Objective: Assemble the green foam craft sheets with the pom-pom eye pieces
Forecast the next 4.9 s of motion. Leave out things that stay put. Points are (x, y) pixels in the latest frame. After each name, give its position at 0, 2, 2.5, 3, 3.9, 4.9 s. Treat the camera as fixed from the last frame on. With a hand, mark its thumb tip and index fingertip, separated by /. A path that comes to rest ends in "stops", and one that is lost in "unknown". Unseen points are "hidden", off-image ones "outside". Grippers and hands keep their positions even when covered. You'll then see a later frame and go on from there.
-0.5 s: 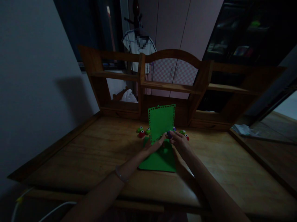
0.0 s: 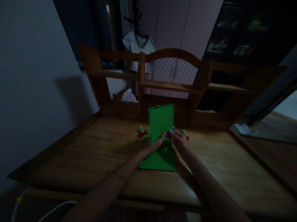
left hand: (166, 134)/(167, 136) (162, 128)/(164, 140) unknown

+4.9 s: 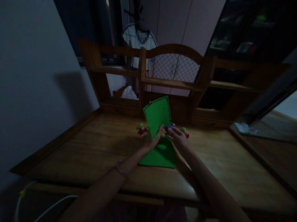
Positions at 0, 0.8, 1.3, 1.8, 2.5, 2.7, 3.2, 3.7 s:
green foam sheet with perforated border: (158, 115) (160, 117) (161, 117) (162, 118) (164, 117) stops
left hand: (163, 126)/(164, 134) (164, 128)/(165, 129) (165, 128)/(165, 126) (165, 128)/(166, 128) (164, 129)/(164, 134) (164, 128)/(164, 135) (165, 129)/(166, 131) (164, 129)/(165, 134)

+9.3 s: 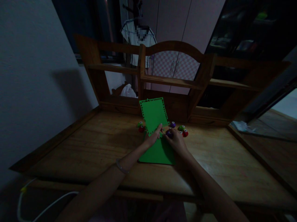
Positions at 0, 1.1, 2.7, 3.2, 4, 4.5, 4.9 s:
green foam sheet with perforated border: (154, 114) (153, 114) (146, 116) (143, 117) stops
left hand: (162, 124)/(163, 133) (162, 124)/(162, 134) (155, 124)/(156, 131) (153, 124)/(154, 129) stops
right hand: (166, 135)/(167, 133) (174, 134)/(172, 130) (167, 131)/(166, 129) (160, 138)/(155, 135) (165, 131)/(164, 126) (167, 131)/(164, 127) (171, 128)/(166, 129)

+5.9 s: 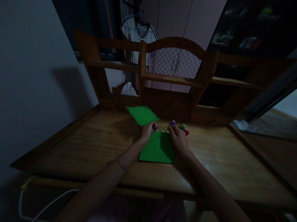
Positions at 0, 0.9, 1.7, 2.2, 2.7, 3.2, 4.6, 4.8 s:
green foam sheet with perforated border: (143, 115) (156, 114) (159, 115) (158, 115) (158, 116) (158, 115) (157, 116) (158, 123)
left hand: (154, 122)/(154, 127) (163, 124)/(163, 133) (165, 126)/(163, 135) (165, 126)/(162, 137) (165, 126)/(161, 137) (165, 126)/(162, 137) (165, 125)/(164, 135) (173, 135)/(169, 138)

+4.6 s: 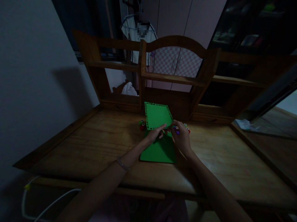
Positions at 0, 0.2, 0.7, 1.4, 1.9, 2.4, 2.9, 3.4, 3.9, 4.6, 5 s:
green foam sheet with perforated border: (158, 116) (159, 123) (160, 143) (160, 138) (160, 143) stops
left hand: (165, 124)/(165, 135) (174, 135)/(170, 138) (157, 163)/(161, 150) (154, 143)/(155, 143) (151, 154)/(150, 156) (155, 155)/(152, 153) (156, 151)/(152, 151) (156, 151)/(153, 152) (153, 155)/(161, 157) (140, 160)/(151, 156) (138, 163)/(148, 156)
right hand: (173, 129)/(171, 126) (174, 126)/(173, 126) (178, 156)/(176, 157) (178, 145)/(175, 146) (174, 153)/(171, 155) (167, 155)/(167, 154) (165, 152)/(167, 151) stops

